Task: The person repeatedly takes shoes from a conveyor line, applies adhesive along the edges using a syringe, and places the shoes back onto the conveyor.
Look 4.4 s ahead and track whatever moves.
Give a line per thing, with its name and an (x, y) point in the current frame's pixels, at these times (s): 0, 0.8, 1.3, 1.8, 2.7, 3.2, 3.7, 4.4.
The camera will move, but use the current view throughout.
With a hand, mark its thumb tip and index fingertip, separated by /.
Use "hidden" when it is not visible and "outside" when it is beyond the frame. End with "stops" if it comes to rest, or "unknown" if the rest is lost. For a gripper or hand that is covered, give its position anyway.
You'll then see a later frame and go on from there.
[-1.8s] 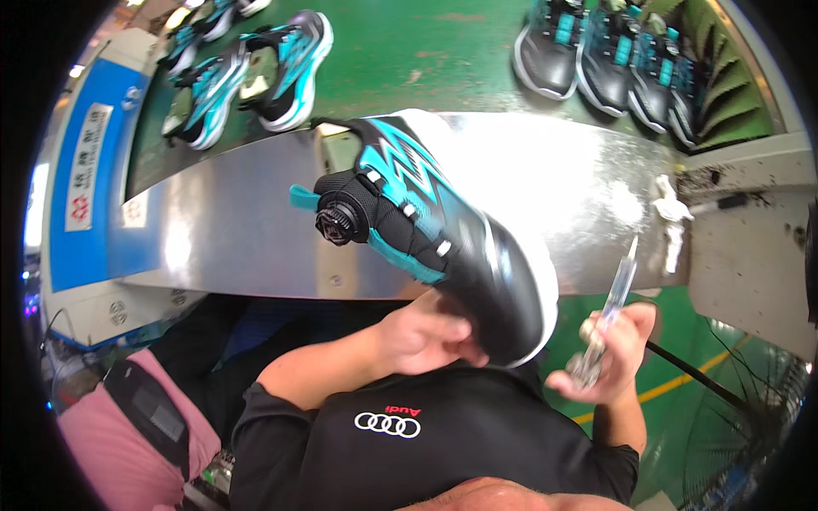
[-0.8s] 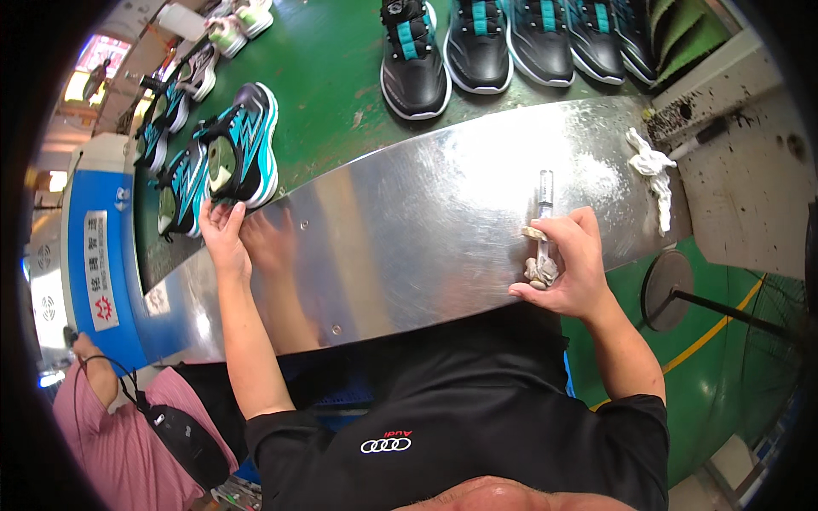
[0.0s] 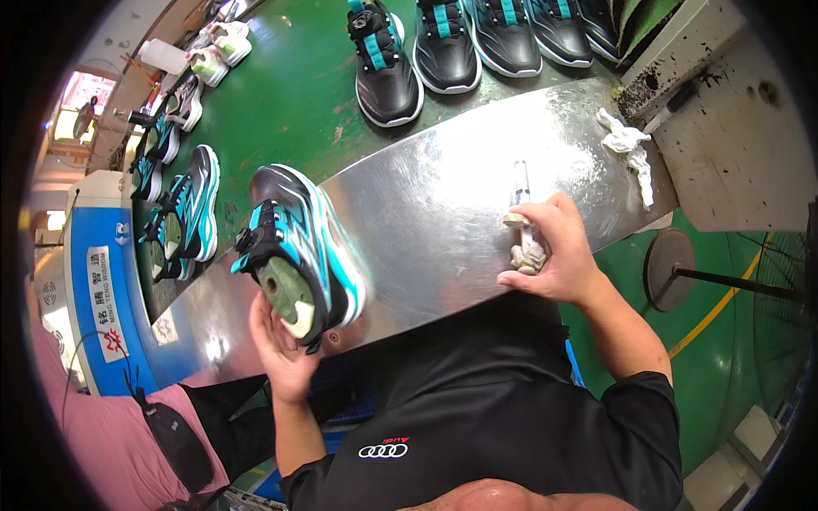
clear adhesive syringe: (524, 217) (584, 240) (400, 253) (304, 284) (340, 272) (389, 258) (415, 277) (470, 317)
black and teal sneaker: (297, 253) (303, 250) (223, 307) (216, 331) (198, 318) (236, 275) (277, 258) (318, 265)
left hand: (313, 335)/(257, 291) (269, 168)/(269, 152) (266, 279)/(251, 209) (295, 309)/(254, 237) (266, 294)/(242, 225) (237, 258)/(251, 196) (222, 241)/(255, 199) (229, 215)/(257, 191)
right hand: (503, 277)/(514, 212) (582, 306)/(586, 217) (662, 406)/(387, 266) (509, 482)/(270, 306) (526, 430)/(325, 283) (539, 367)/(387, 259) (533, 375)/(413, 278) (566, 398)/(474, 322)

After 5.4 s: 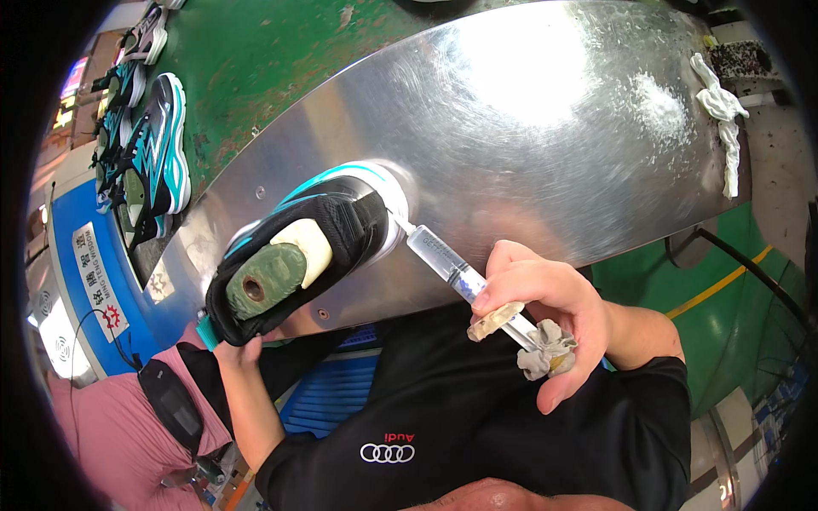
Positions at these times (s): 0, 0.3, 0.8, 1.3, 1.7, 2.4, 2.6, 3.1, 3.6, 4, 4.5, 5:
clear adhesive syringe: (479, 291) (471, 308) (463, 338) (497, 415) (568, 454) (614, 435) (606, 423) (589, 386) (584, 381) (635, 208) (597, 166) (605, 171)
black and teal sneaker: (307, 249) (322, 270) (327, 275) (317, 284) (351, 292) (395, 274) (389, 258) (363, 216) (349, 202) (301, 286) outside outside
left hand: (211, 308)/(220, 277) (270, 357)/(275, 322) (344, 391)/(347, 330) (381, 390)/(401, 321) (434, 365)/(470, 332) (490, 303)/(509, 289) (498, 293)/(530, 263) (473, 287)/(546, 235) (478, 275)/(536, 222) (370, 383)/(393, 309) (356, 90)/(376, 67) (175, 184)/(152, 182)
right hand: (532, 412)/(476, 309) (518, 425)/(467, 326) (512, 454)/(461, 361) outside/(486, 434) outside/(552, 485) outside/(591, 481) (554, 505)/(576, 466) (546, 442)/(555, 431) (543, 446)/(558, 429) (579, 278)/(624, 206) (556, 236)/(589, 161) (560, 246)/(595, 168)

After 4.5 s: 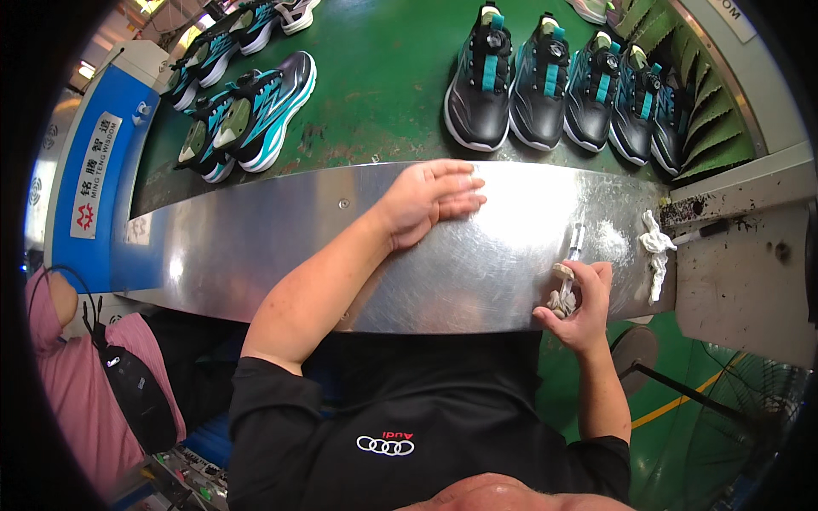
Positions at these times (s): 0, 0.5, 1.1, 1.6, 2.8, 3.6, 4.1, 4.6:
clear adhesive syringe: (570, 268) (574, 271) (571, 269) (617, 291) (558, 267) (491, 260) (523, 265) (521, 275)
black and teal sneaker: (268, 112) (271, 104) (295, 178) (356, 220) (389, 257) (368, 269) (376, 253) (388, 235)
left hand: (461, 177)/(469, 169) (257, 151)/(235, 133) (270, 238)/(238, 192) (302, 148)/(312, 151) (375, 252)/(375, 165) (375, 275)/(373, 181) (355, 243)/(359, 158) (331, 202)/(363, 143)
right hand: (535, 309)/(566, 264) (537, 313)/(569, 267) (534, 312)/(565, 265) (593, 324)/(620, 278) (717, 382)/(588, 264) (695, 380)/(522, 259) (685, 377)/(540, 263) (626, 391)/(533, 276)

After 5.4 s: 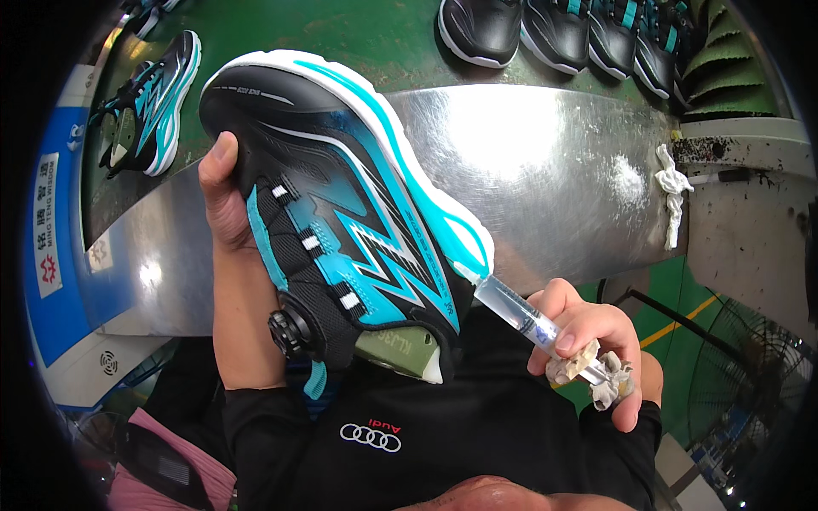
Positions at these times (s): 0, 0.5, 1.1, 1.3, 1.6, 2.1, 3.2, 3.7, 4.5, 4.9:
clear adhesive syringe: (543, 332) (549, 338) (531, 316) (515, 308) (502, 315) (500, 332) (608, 422) (614, 407) (578, 378) (633, 315)
black and teal sneaker: (345, 217) (348, 223) (325, 243) (307, 249) (318, 261) (359, 269) (441, 259) (474, 255) (455, 249) (447, 246)
left hand: (211, 138)/(280, 94) (219, 126)/(266, 98) (194, 189)/(234, 174) (186, 240)/(203, 218) (197, 320)/(218, 290) (315, 392)/(318, 330) (489, 343)/(522, 309) (524, 311)/(545, 291) unknown
right hand: (626, 438)/(553, 347) (616, 428)/(557, 349) (582, 409)/(535, 325) (553, 407)/(520, 319) (533, 411)/(507, 326) (531, 433)/(505, 346) outside/(609, 449) (584, 497)/(608, 435) (533, 433)/(563, 406) (569, 376)/(622, 330)

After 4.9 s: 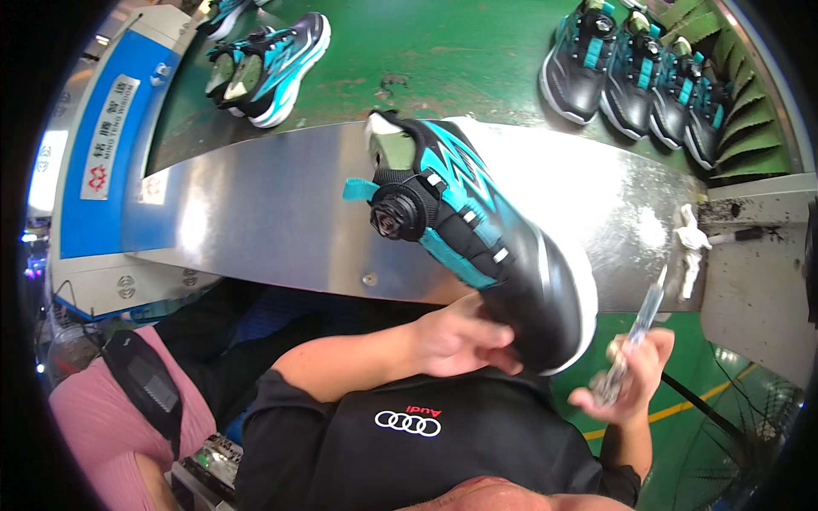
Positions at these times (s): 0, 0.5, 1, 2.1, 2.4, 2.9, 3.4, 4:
clear adhesive syringe: (633, 339) (606, 252) (608, 252) (610, 252) (642, 272) (648, 291) (636, 255) (559, 246)
black and teal sneaker: (479, 243) (447, 129) (529, 54) stops
black and teal sneaker: (279, 70) (279, 70) (279, 70) (377, 161) (407, 178) (435, 171) (438, 205) (453, 247)
left hand: (497, 335)/(532, 305) (390, 194)/(403, 166) (480, 80)/(471, 91) (359, 244)/(320, 173) (334, 162)/(327, 125) (412, 80)/(409, 82) (378, 171)/(396, 91) (396, 252)/(400, 134)
right hand: (565, 392)/(621, 348) (562, 294)/(603, 248) (562, 292)/(603, 249) (570, 291)/(609, 248) (614, 307)/(642, 258) (639, 341)/(650, 276) (699, 420)/(650, 242) (758, 449)/(609, 240)

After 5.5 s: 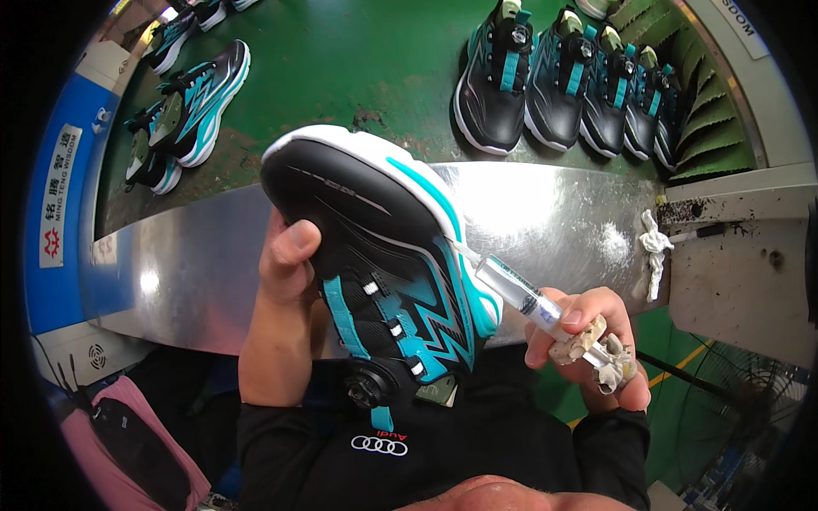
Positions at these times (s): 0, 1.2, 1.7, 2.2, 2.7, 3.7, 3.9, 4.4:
clear adhesive syringe: (547, 316) (540, 367) (523, 348) (498, 348) (500, 362) (568, 439) (590, 439) (597, 429)
black and teal sneaker: (383, 268) (375, 266) (339, 291) (316, 303) (350, 318) (405, 303) (424, 302) (446, 300)
left hand: (296, 229)/(337, 157) (274, 161)/(322, 147) (226, 226)/(256, 217) (215, 343)/(232, 313) (310, 418)/(315, 363) (448, 408)/(478, 366) (480, 383)/(510, 357) (511, 354)/(533, 337)
right hand: (645, 420)/(562, 321) (605, 439)/(548, 374) (567, 432)/(527, 356) (525, 432)/(503, 356) (526, 448)/(502, 369) outside/(574, 455) outside/(594, 455) outside/(597, 452)

